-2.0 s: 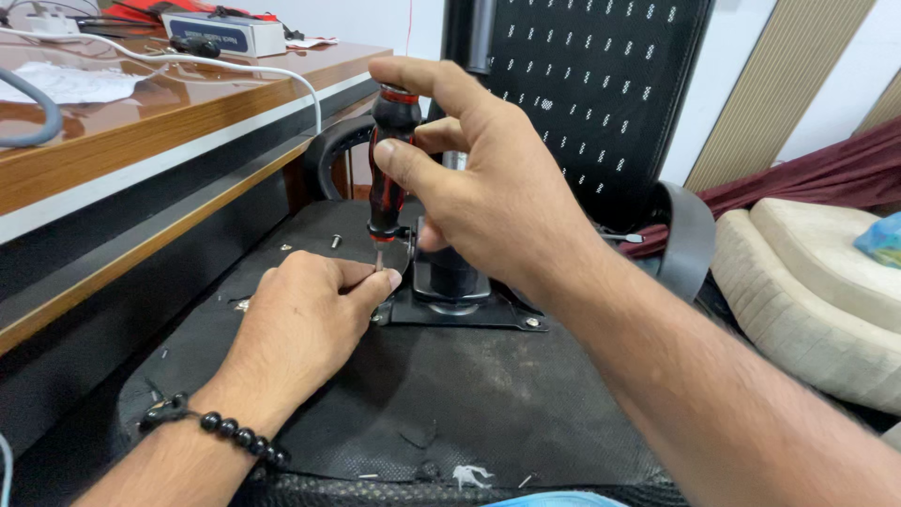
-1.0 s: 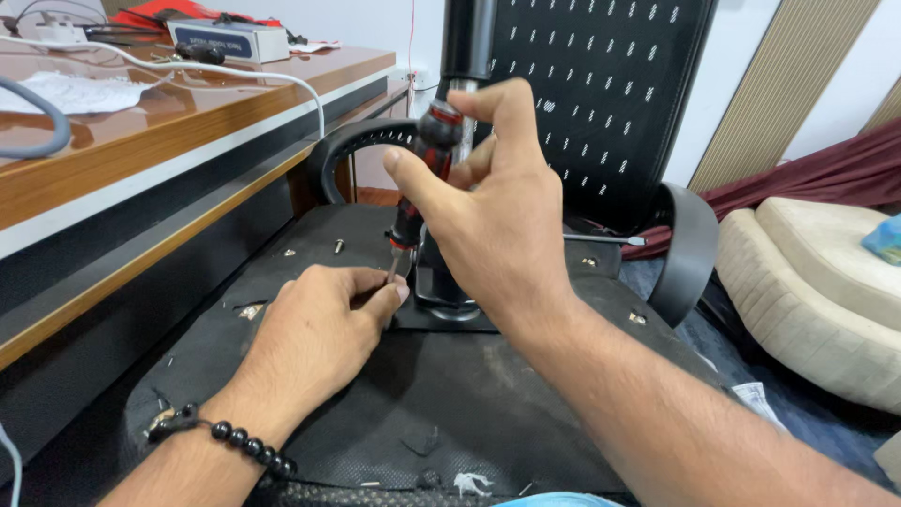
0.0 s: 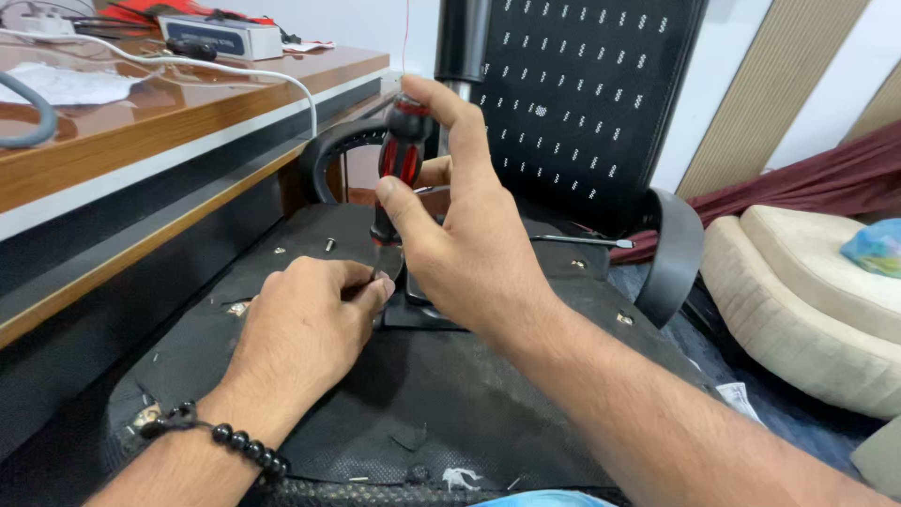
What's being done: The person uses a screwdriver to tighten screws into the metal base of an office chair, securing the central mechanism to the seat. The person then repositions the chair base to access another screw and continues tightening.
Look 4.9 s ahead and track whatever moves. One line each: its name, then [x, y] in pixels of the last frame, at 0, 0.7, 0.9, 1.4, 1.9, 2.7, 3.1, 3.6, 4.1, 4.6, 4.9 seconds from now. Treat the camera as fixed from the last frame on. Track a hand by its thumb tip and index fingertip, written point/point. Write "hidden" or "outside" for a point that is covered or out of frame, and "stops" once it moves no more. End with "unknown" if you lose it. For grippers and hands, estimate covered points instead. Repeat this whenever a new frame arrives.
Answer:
red and black screwdriver: [393, 190] [512, 237] [629, 293] [674, 287] [657, 254] [631, 234] [631, 235] [596, 226] [600, 224] [611, 227] [592, 218]
left hand: [392, 289]/[376, 300] [444, 304]/[445, 290] [502, 351]/[497, 339] [534, 362]/[517, 339] [549, 326]/[548, 313] [556, 327]/[551, 328] [556, 327]/[551, 326] [554, 328]/[543, 326] [549, 328]/[539, 325] [545, 327]/[541, 316] [549, 324]/[542, 315]
right hand: [394, 199]/[424, 96] [514, 231]/[597, 174] [644, 259]/[738, 227] [696, 275]/[787, 234] [650, 262]/[738, 193] [620, 236]/[719, 149] [623, 245]/[715, 160] [584, 217]/[667, 146] [623, 177]/[617, 172] [703, 142]/[620, 178] [658, 108]/[600, 170]

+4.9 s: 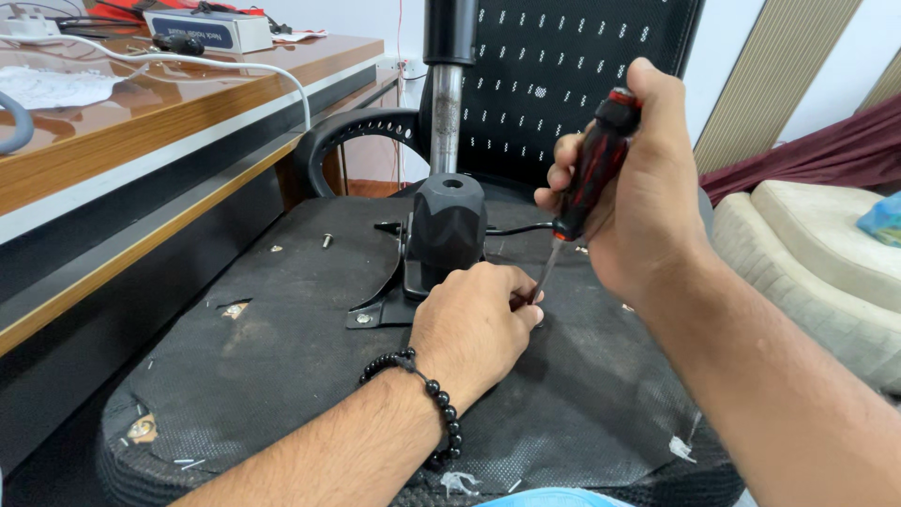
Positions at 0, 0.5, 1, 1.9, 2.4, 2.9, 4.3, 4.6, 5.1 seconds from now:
red and black screwdriver: [581, 194] [552, 206] [559, 196] [580, 201] [546, 191] [557, 190] [568, 193] [578, 196] [579, 199]
left hand: [540, 310]/[533, 301] [558, 280]/[522, 326] [556, 281]/[522, 321] [558, 299]/[530, 304] [548, 300]/[531, 295] [543, 294]/[531, 301] [545, 301]/[522, 306] stops
right hand: [650, 67]/[589, 141] [598, 76]/[546, 155] [629, 86]/[553, 110] [619, 136]/[621, 142] [602, 137]/[520, 160] [616, 92]/[546, 165] [615, 108]/[562, 178] [646, 88]/[566, 161] [648, 97]/[566, 163]

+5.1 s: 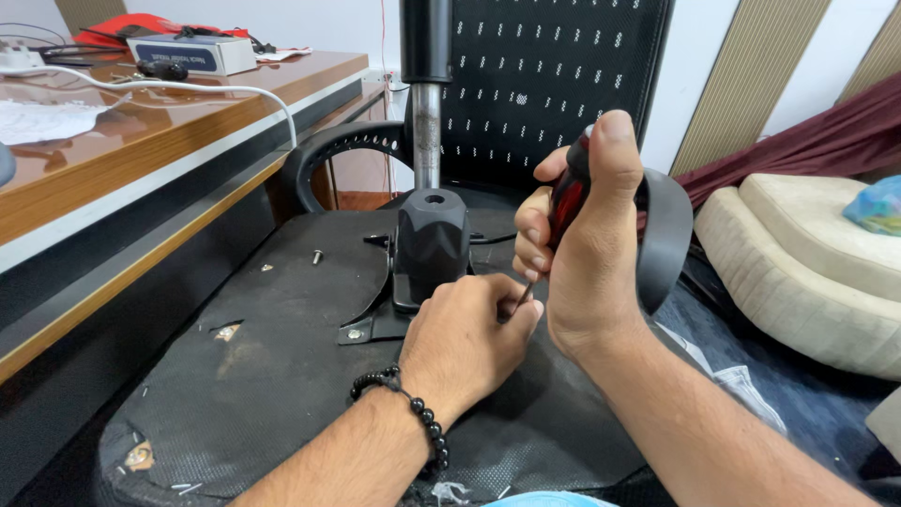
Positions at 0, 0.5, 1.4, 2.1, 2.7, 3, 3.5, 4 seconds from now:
red and black screwdriver: [560, 220] [549, 213] [537, 224] [541, 212] [549, 211] [521, 213] [547, 204] [549, 212]
left hand: [533, 314]/[518, 324] [538, 300]/[526, 307] [536, 298]/[512, 343] [537, 304]/[521, 325] [537, 307]/[513, 325] [533, 308]/[519, 330] [534, 310]/[518, 311] [535, 309]/[518, 308]
right hand: [618, 125]/[547, 183] [625, 113]/[532, 190] [578, 129]/[542, 189] [600, 94]/[537, 164] [611, 82]/[541, 174] [537, 107]/[523, 167] [607, 69]/[549, 175] [605, 77]/[536, 172]

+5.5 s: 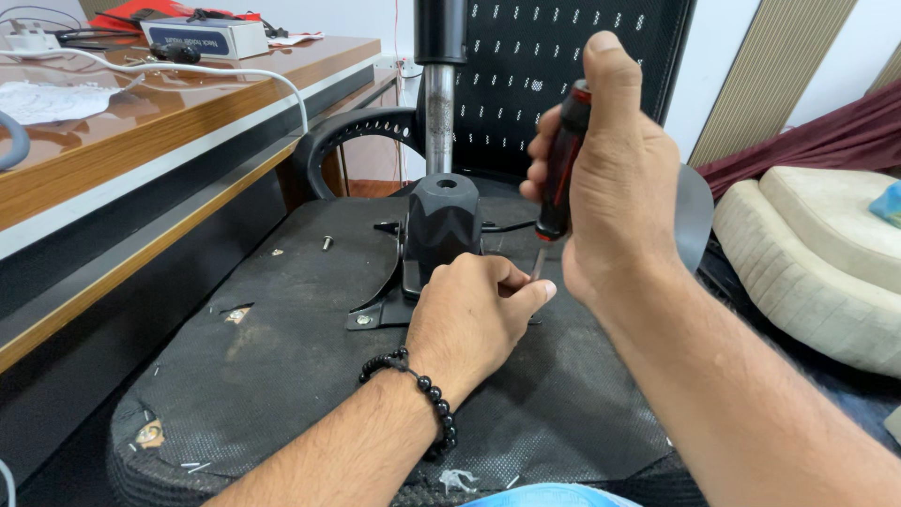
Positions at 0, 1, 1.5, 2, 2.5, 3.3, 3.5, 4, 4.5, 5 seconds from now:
red and black screwdriver: [558, 190] [559, 185] [562, 187] [554, 191] [572, 189] [572, 173] [580, 200] [567, 188] [565, 183] [570, 189]
left hand: [546, 292]/[524, 298] [545, 293]/[532, 302] [542, 292]/[528, 296] [548, 295]/[525, 297] [543, 296]/[523, 296] [549, 297]/[532, 303] [542, 303]/[527, 322] [543, 301]/[527, 307] stops
right hand: [604, 41]/[560, 137] [625, 59]/[565, 129] [609, 60]/[546, 110] [624, 49]/[536, 127] [621, 63]/[575, 124] [632, 59]/[580, 111] [598, 79]/[590, 116] [617, 74]/[598, 111] [646, 69]/[585, 109] [653, 69]/[569, 128]

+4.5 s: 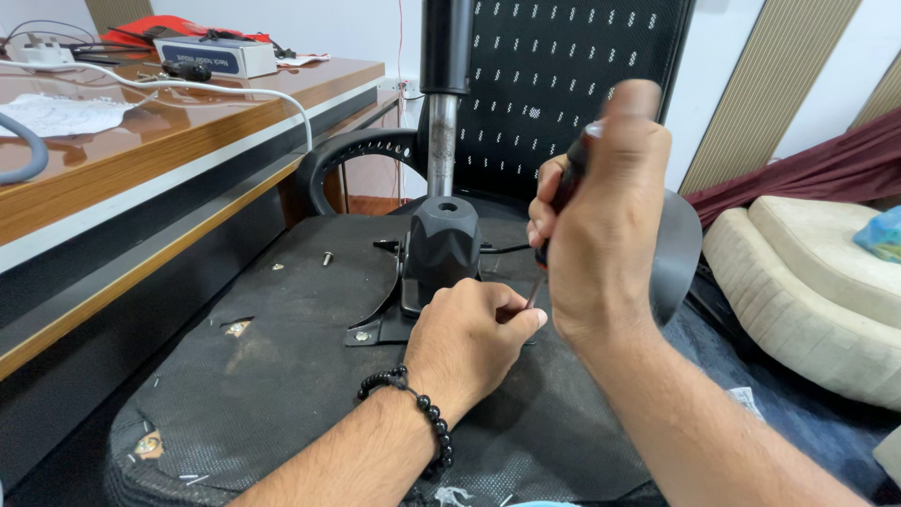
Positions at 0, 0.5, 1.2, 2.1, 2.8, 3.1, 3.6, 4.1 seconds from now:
right hand: [636, 110]/[580, 142] [643, 109]/[565, 159] [649, 99]/[592, 135] [628, 104]/[583, 155] [544, 146]/[574, 150] [601, 125]/[554, 139] [571, 164]/[554, 145] [533, 170]/[547, 183]

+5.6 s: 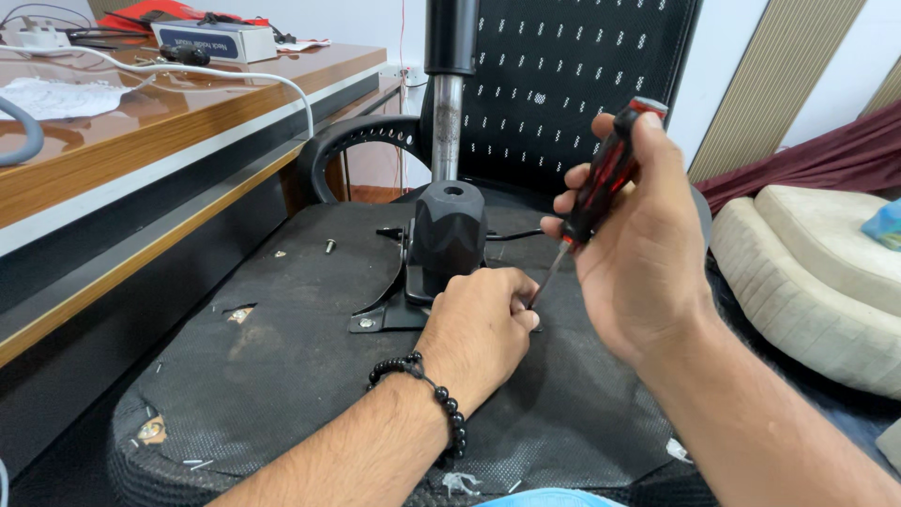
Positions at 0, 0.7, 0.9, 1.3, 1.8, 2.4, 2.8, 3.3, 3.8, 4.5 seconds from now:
red and black screwdriver: [591, 204] [581, 204] [582, 208] [588, 211] [605, 220] [577, 191] [606, 201] [596, 201] [601, 214] [572, 201]
left hand: [533, 317]/[533, 298] [537, 316]/[530, 302] [530, 321]/[528, 307] [547, 309]/[534, 302] [553, 306]/[541, 298] [548, 296]/[537, 300] [548, 296]/[538, 297] [551, 301]/[538, 300] [555, 324]/[526, 304] [527, 317]/[527, 301]
right hand: [635, 126]/[596, 134] [604, 146]/[590, 140] [574, 159]/[609, 155] [624, 154]/[593, 139] [574, 157]/[594, 156] [610, 132]/[573, 152] [593, 120]/[584, 174] [677, 122]/[576, 156] [613, 143]/[594, 183] [602, 165]/[568, 185]

